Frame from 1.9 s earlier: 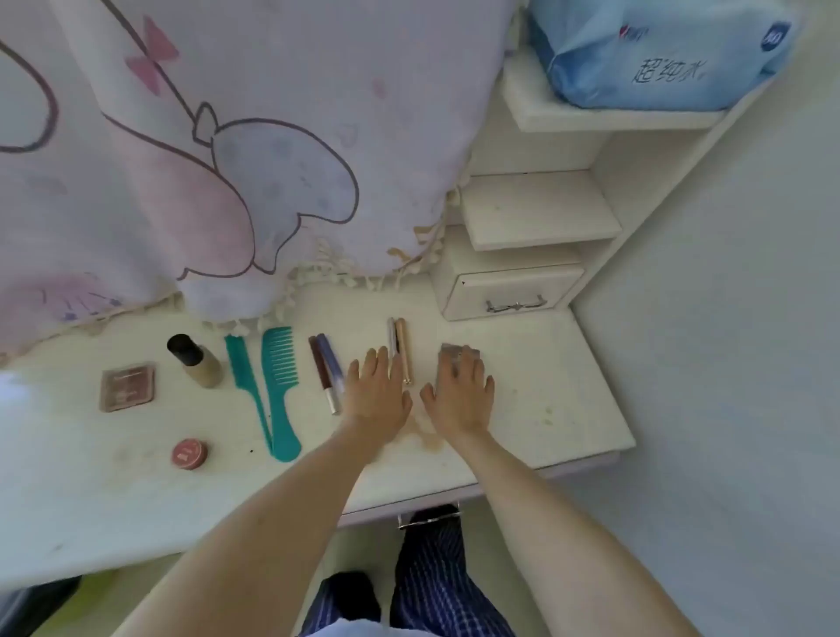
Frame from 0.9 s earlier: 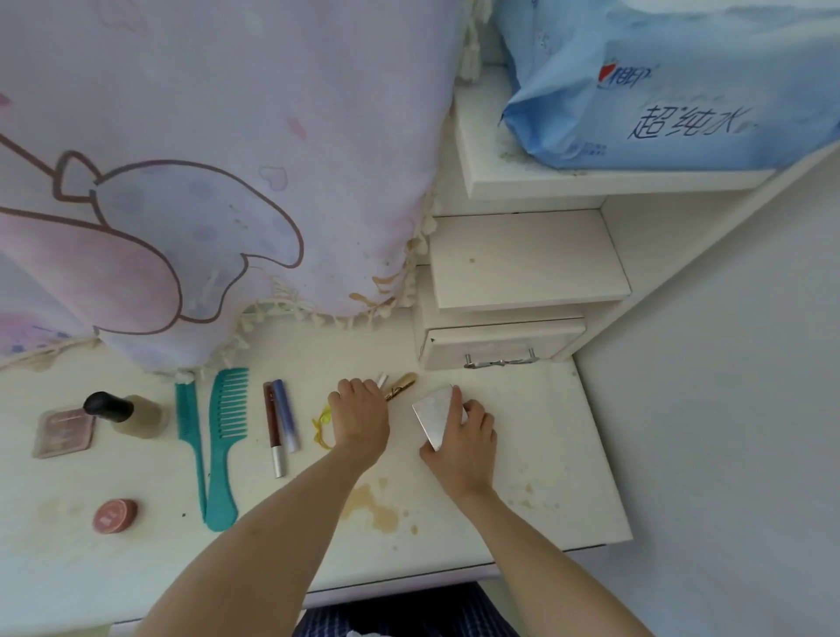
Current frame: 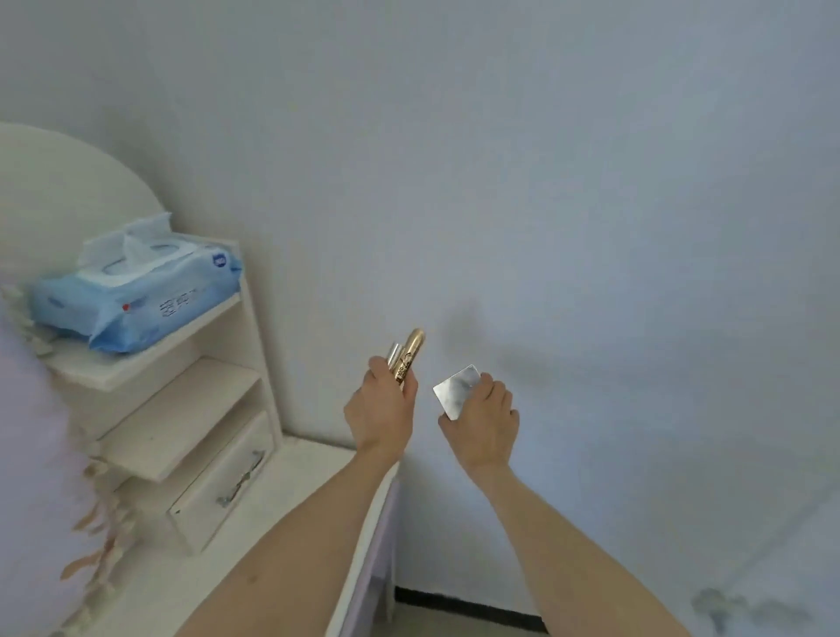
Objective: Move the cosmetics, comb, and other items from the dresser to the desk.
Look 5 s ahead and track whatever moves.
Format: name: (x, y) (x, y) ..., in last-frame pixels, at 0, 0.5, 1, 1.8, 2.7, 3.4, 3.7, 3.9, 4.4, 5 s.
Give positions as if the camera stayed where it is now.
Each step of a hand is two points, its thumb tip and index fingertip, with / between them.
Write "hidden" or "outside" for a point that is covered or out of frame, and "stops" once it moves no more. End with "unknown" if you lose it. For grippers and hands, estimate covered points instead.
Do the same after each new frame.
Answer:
gold and white cosmetic pens: (402, 365) outside hidden outside outside outside outside outside outside hidden
silver rectangular compact: (458, 393) outside hidden outside outside outside outside outside outside hidden
left hand: (406, 367)/(383, 374) outside unknown
right hand: (444, 440)/(473, 401) outside unknown

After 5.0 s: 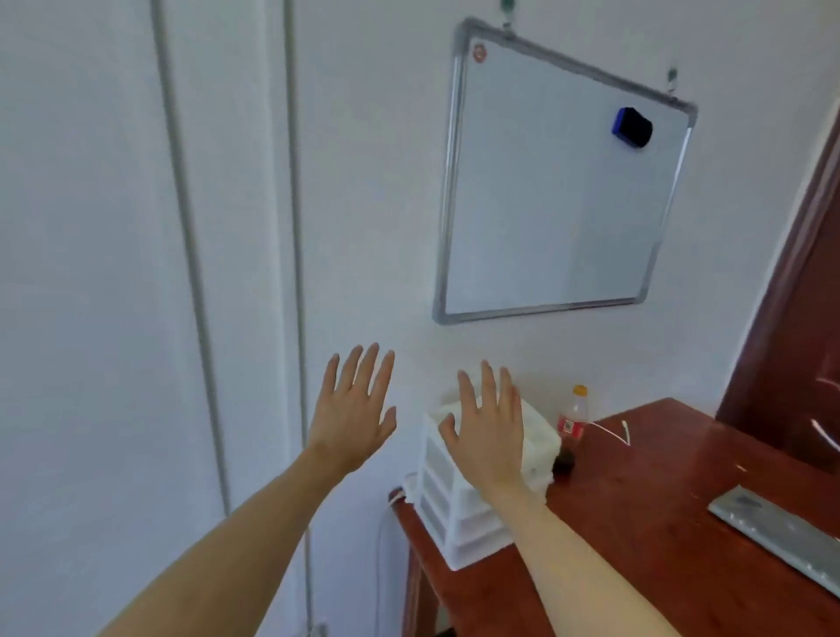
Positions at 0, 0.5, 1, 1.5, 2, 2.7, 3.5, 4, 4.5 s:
left hand: (392, 408)/(381, 360) outside unknown
right hand: (451, 417)/(463, 380) outside unknown

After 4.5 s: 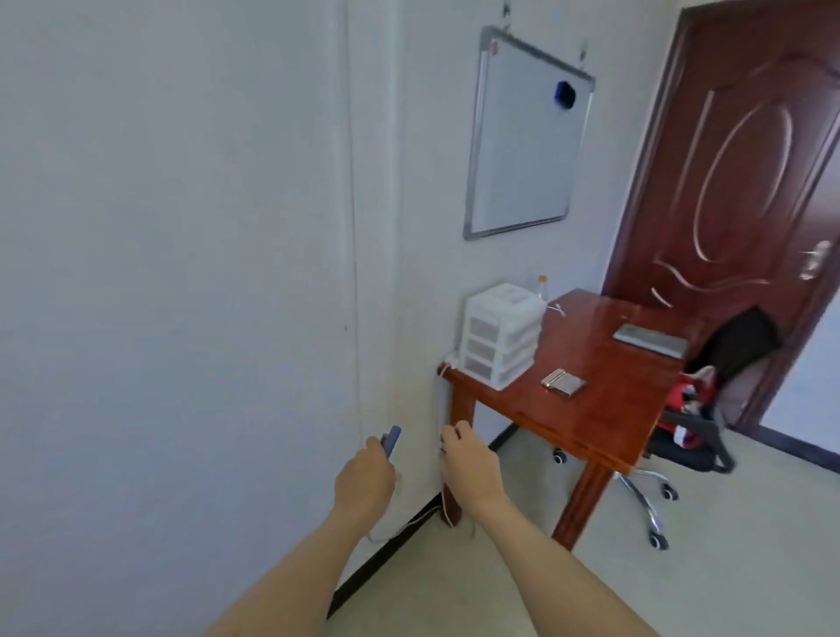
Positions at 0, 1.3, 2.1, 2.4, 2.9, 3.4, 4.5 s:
blue and brown cosmetic pens: (388, 445) (586, 378) (600, 389) (598, 389) (588, 390) stops
gray scrunchie and yellow hair ties: (442, 448) (615, 399) (625, 401) (620, 406) (605, 399) (595, 396) hidden
left hand: (378, 452)/(382, 429) (593, 373)/(584, 374) (606, 387)/(596, 385) (604, 392)/(600, 383) (587, 391)/(590, 378) (565, 403)/(570, 388) (413, 292)/(388, 249)
right hand: (440, 481)/(446, 462) (617, 389)/(619, 387) (611, 414)/(611, 403) (617, 410)/(620, 405) (600, 394)/(597, 406) (591, 398)/(593, 402) (428, 281)/(413, 259)

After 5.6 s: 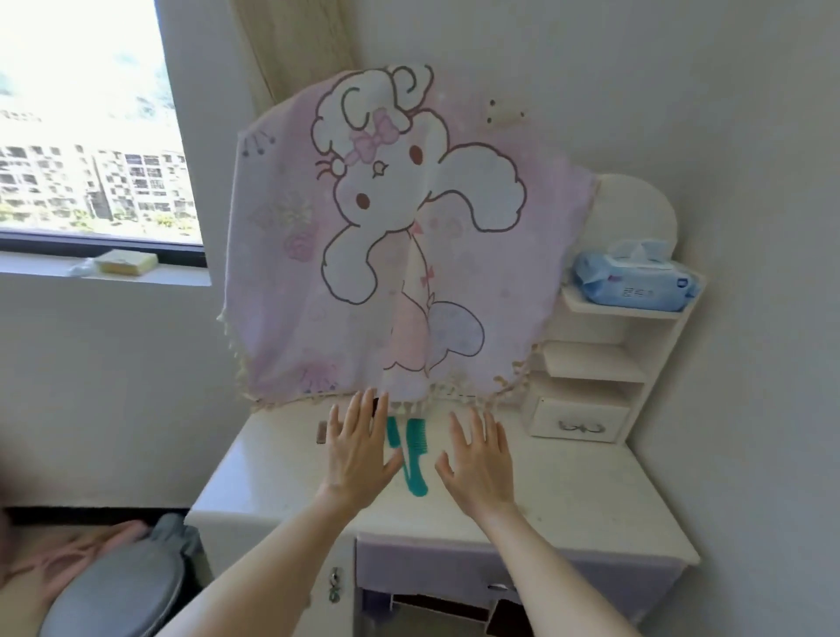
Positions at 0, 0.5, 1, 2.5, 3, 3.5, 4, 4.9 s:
left hand: (402, 447)/(379, 407) (358, 504)/(355, 470) (356, 502)/(356, 484) unknown
right hand: (444, 455)/(455, 434) (405, 456)/(419, 442) (403, 473)/(418, 450) unknown

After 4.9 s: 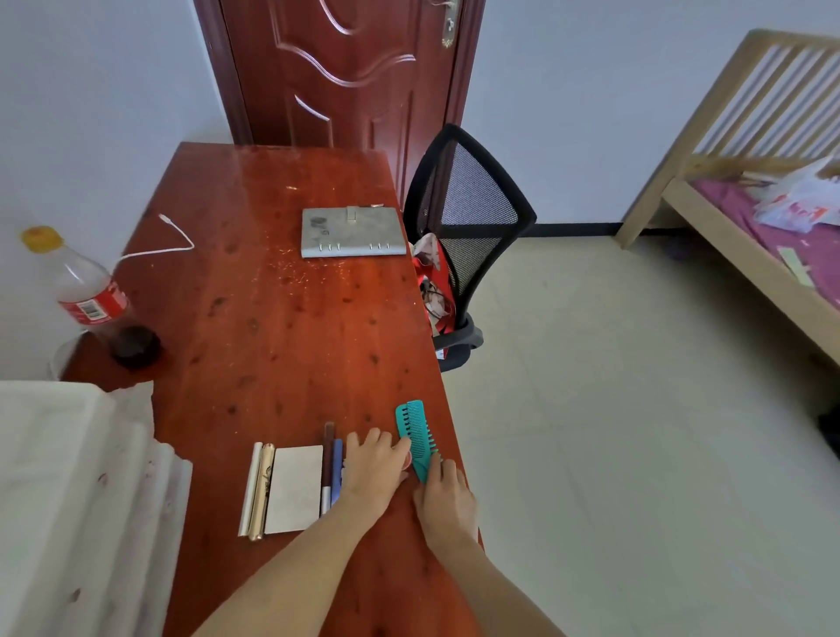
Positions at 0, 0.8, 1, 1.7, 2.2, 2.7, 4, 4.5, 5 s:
pair of teal combs: (425, 464) (410, 472) (416, 477) stops
small round pink jar: (404, 460) (385, 463) stops
left hand: (409, 460)/(404, 436) (358, 477)/(358, 439) (335, 449)/(330, 405) unknown
right hand: (413, 510)/(427, 483) (405, 482)/(417, 446) (374, 442)/(383, 404) unknown

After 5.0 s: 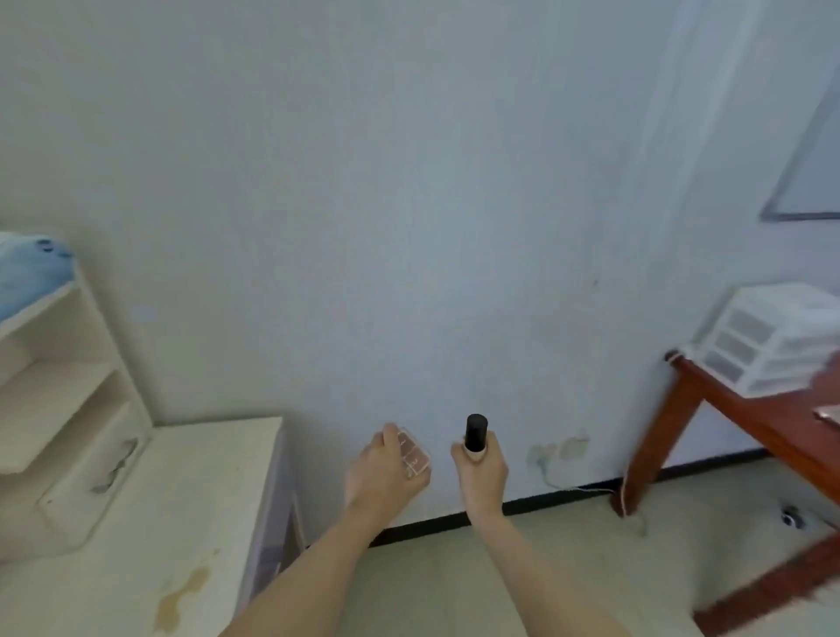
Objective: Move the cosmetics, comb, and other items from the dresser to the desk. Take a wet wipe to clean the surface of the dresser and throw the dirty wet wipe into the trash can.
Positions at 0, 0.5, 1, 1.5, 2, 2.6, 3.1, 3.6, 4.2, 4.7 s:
clear eyeshadow palette: (408, 454) (723, 402) (816, 385) (820, 408) (807, 411) (800, 412) (813, 418) (819, 408) (819, 408) hidden
foundation bottle with black cap: (475, 439) (807, 410) outside outside outside outside outside outside outside hidden
left hand: (428, 458)/(397, 424) (746, 415)/(716, 381) (832, 399)/(812, 372) (837, 419)/(816, 398) (822, 422)/(795, 403) (804, 416)/(788, 404) (808, 421)/(799, 412) (828, 398)/(839, 387) outside (667, 246)/(654, 214)
right hand: (457, 448)/(463, 448) (781, 411)/(789, 415) outside outside (836, 421)/outside (825, 433)/outside (828, 427)/outside outside outside (698, 253)/(700, 226)

